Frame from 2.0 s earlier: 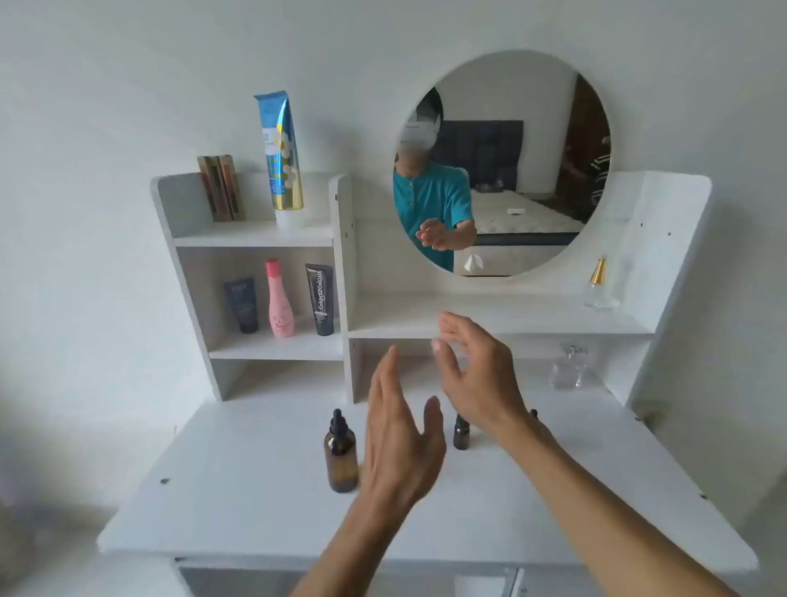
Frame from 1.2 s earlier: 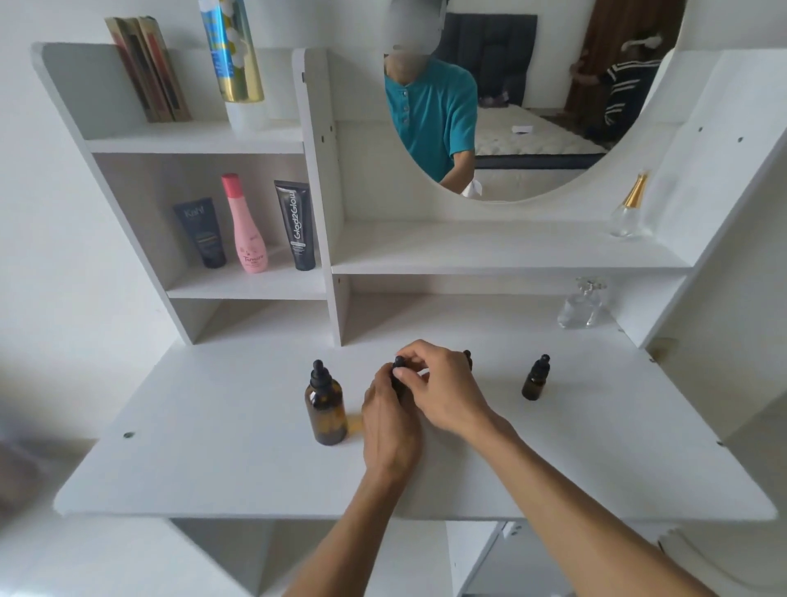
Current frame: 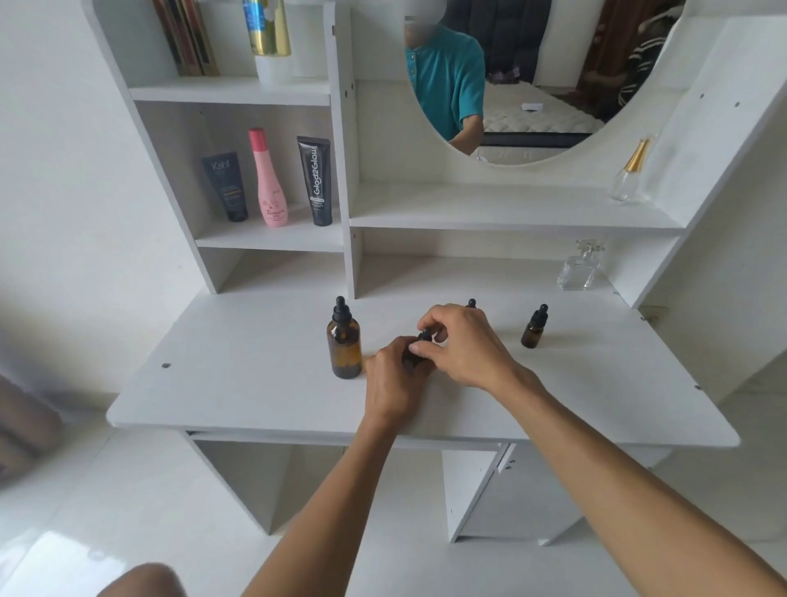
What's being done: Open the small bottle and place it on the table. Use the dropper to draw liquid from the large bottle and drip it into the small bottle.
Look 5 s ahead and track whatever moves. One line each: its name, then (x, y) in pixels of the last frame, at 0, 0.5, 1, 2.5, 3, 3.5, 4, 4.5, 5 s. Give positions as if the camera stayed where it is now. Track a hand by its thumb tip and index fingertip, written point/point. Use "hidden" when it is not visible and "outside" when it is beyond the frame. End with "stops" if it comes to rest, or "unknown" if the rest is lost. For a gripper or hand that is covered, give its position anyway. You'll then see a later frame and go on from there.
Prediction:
small black dropper cap: (424, 337) (425, 336) (469, 338) hidden (462, 358) stops
left hand: (429, 357)/(426, 353) (430, 356)/(426, 352) (428, 359)/(416, 342) (425, 389)/(398, 357) (365, 348)/(322, 315) (363, 347)/(347, 326) stops
right hand: (416, 341)/(419, 326) (421, 339)/(419, 329) (459, 341)/(464, 333) (414, 331)/(421, 309) (327, 318)/(341, 300) (336, 316)/(341, 310) (332, 315)/(336, 295) (338, 315)/(331, 295) (329, 319)/(333, 300)

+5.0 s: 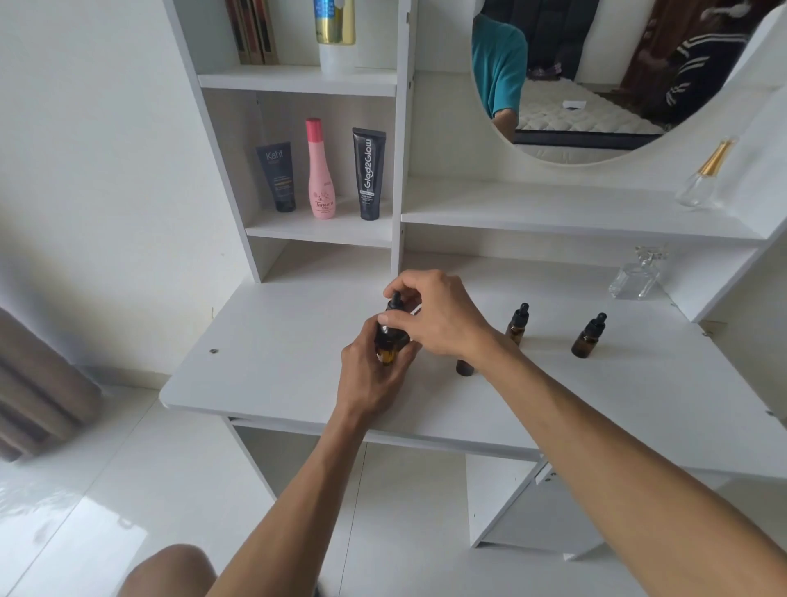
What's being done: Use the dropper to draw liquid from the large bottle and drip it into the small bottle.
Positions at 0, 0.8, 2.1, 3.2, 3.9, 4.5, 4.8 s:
large black dropper cap with glass pipette: (396, 305) (396, 304) (404, 257) (404, 269) (495, 266) (496, 286) (495, 288)
right hand: (383, 314)/(386, 295) (390, 314)/(387, 294) (400, 236)/(400, 243) (399, 249)/(400, 258) (500, 240)/(496, 250) (500, 265)/(497, 272) (497, 268)/(494, 278)

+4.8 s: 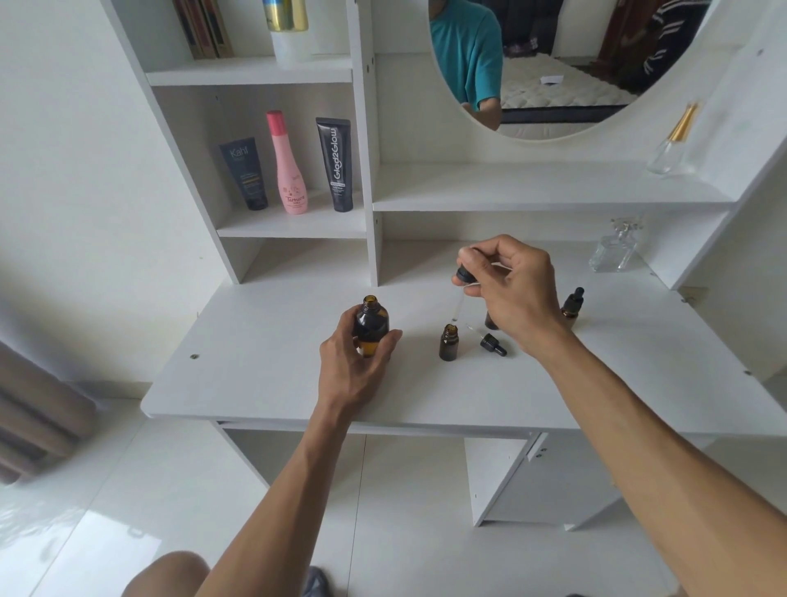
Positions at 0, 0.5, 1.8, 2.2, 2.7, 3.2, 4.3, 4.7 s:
large black dropper cap with glass pipette: (467, 272) (463, 275) (433, 235) (377, 229) (372, 240) (368, 274) (379, 238) (428, 226)
right hand: (466, 251)/(464, 261) (459, 252)/(461, 266) (433, 210)/(431, 219) (375, 204)/(372, 210) (364, 213)/(368, 228) (360, 251)/(365, 264) (377, 215)/(380, 222) (429, 198)/(429, 208)

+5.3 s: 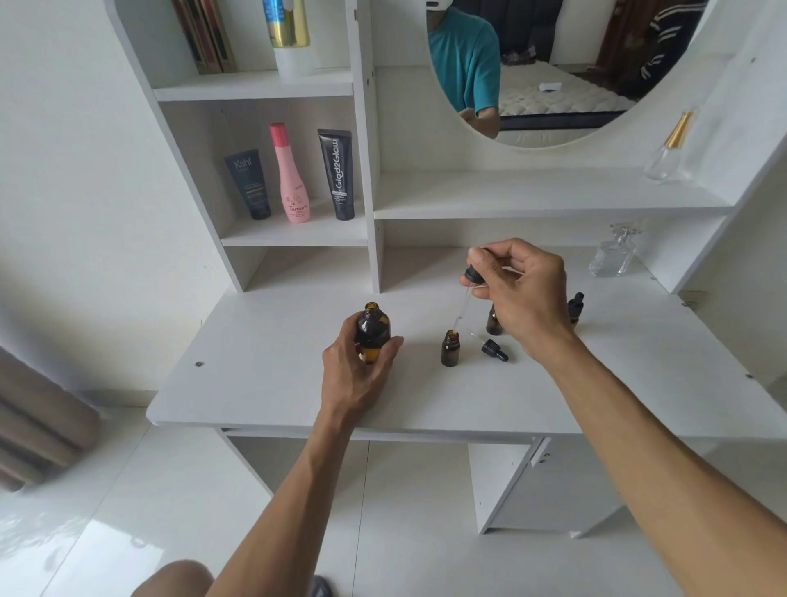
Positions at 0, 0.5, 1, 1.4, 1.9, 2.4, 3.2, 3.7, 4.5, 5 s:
large black dropper cap with glass pipette: (475, 273) (470, 278) (465, 281) (464, 282) (462, 279) (459, 283) (402, 228) (373, 241) (369, 276) (369, 288)
right hand: (475, 250)/(474, 261) (470, 256)/(469, 265) (464, 258)/(465, 270) (462, 259)/(463, 272) (457, 255)/(460, 271) (456, 258)/(460, 273) (404, 200)/(395, 211) (369, 216)/(367, 225) (361, 252)/(368, 264) (361, 267)/(366, 278)

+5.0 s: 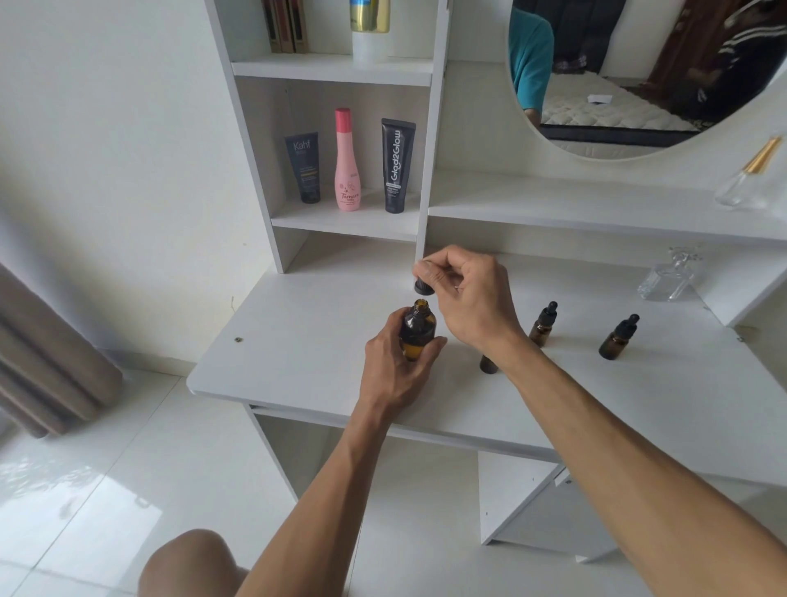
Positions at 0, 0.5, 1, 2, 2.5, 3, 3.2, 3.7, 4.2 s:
large black dropper cap with glass pipette: (424, 284) (425, 285) (444, 255) (543, 279) (536, 285) (531, 288) (529, 287) stops
right hand: (419, 262)/(422, 274) (421, 263)/(422, 271) (444, 231)/(443, 238) (548, 253)/(543, 264) (539, 260)/(536, 270) (533, 263)/(529, 274) (530, 262)/(526, 276) (526, 263)/(524, 279) (522, 264)/(525, 281)

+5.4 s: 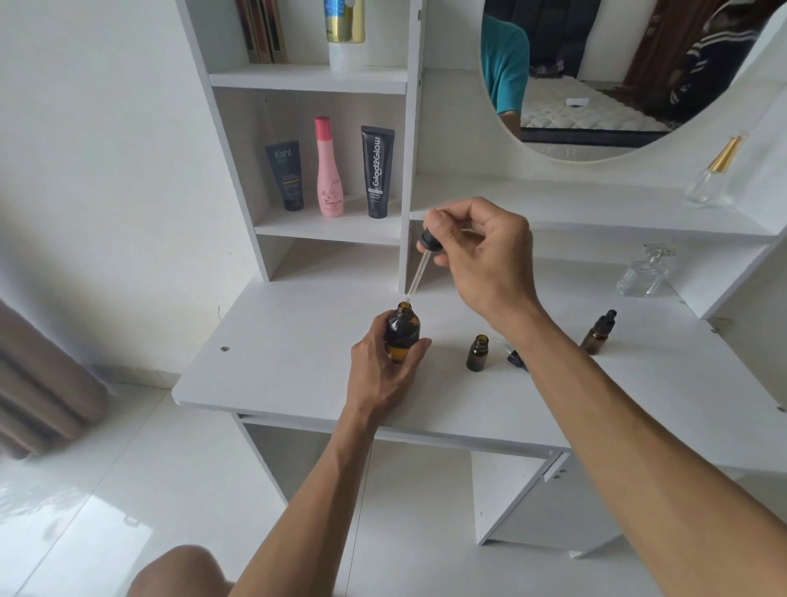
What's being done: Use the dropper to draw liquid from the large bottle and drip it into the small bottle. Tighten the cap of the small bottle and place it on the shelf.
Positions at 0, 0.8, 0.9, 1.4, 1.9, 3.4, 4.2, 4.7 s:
small black dropper cap: (515, 359) (515, 359) (515, 359) (515, 359) hidden (533, 326) (491, 332) (486, 334)
large black dropper cap with glass pipette: (432, 239) (404, 308) (404, 308) (402, 302) stops
left hand: (426, 339)/(404, 317) (421, 341)/(404, 320) (422, 342)/(405, 320) (422, 342)/(405, 316) (420, 340)/(399, 320) (487, 359)/(472, 348) (486, 356)/(472, 351) (485, 355)/(471, 356)
right hand: (431, 211)/(433, 222) (393, 292)/(400, 294) (393, 293)/(400, 295) (391, 297)/(402, 289) (408, 282)/(419, 281) (514, 329)/(512, 319) (485, 341)/(479, 324) (485, 338)/(475, 312)

